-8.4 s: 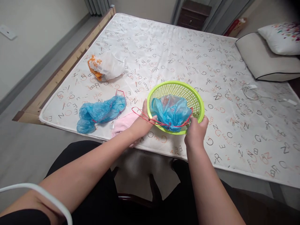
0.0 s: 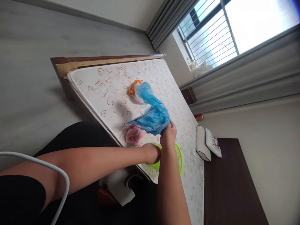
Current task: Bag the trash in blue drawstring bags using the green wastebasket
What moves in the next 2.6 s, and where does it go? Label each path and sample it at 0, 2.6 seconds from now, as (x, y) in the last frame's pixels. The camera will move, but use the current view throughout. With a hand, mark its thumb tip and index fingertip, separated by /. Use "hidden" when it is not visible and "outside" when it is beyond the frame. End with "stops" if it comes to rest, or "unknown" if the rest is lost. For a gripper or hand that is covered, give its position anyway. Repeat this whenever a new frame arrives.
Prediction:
blue drawstring bag: (154, 116) (165, 160)
right hand: (168, 120)/(164, 118) (185, 179)/(183, 174)

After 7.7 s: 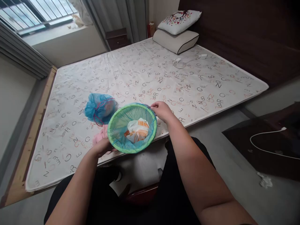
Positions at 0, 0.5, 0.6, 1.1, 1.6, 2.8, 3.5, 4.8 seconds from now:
green mesh wastebasket: (132, 128) (133, 125) (132, 124) (127, 121) (128, 121) (124, 111) stops
blue drawstring bag: (130, 128) (131, 124) (131, 123) (126, 120) (127, 120) (127, 126) (122, 125) (117, 127)
white and orange plastic bag: (137, 130) (137, 130) (137, 130) (137, 130) (137, 130) (137, 130) (137, 130) (122, 128)
right hand: (151, 109)/(150, 109) (151, 100)/(150, 98) (150, 100)/(150, 98) (150, 105)/(149, 103) (145, 112)/(141, 105) (143, 115)/(145, 107) (143, 113)/(142, 107) (137, 127)/(140, 128)

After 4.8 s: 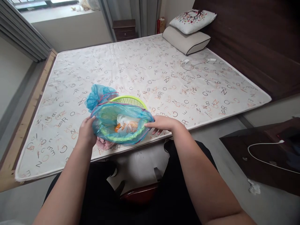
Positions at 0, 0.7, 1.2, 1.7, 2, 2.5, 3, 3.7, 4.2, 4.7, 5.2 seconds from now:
blue drawstring bag: (122, 123) (133, 114) (134, 113) (133, 111) (132, 110) (127, 114) (112, 117) (108, 128) (112, 124) (106, 127) (51, 151)
white and orange plastic bag: (127, 124) (136, 114) (137, 113) (135, 113) (134, 110) (131, 112) hidden hidden hidden hidden hidden
left hand: (97, 117)/(96, 117) (106, 116)/(105, 114) (106, 117)/(105, 116) (109, 119)/(104, 120) (100, 116)/(97, 120) (79, 113)/(80, 116) (105, 123)/(112, 123) (76, 136)/(87, 135) (41, 132)/(56, 130) outside/(26, 137) outside/(20, 138)
right hand: (144, 125)/(146, 126) (155, 111)/(156, 110) (158, 105)/(157, 103) (159, 100)/(160, 96) (168, 97)/(169, 95) (161, 93)/(162, 88) (116, 126)/(108, 124) (127, 127)/(120, 125) (137, 122)/(133, 118) (128, 120)/(125, 119) unknown

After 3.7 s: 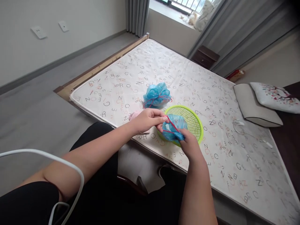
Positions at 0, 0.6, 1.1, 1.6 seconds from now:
left hand: (171, 120)/(169, 123) (154, 99)/(155, 102) (157, 90)/(155, 98) (158, 92)/(157, 98)
right hand: (177, 135)/(172, 129) (181, 136)/(179, 130) (178, 130)/(174, 126) unknown

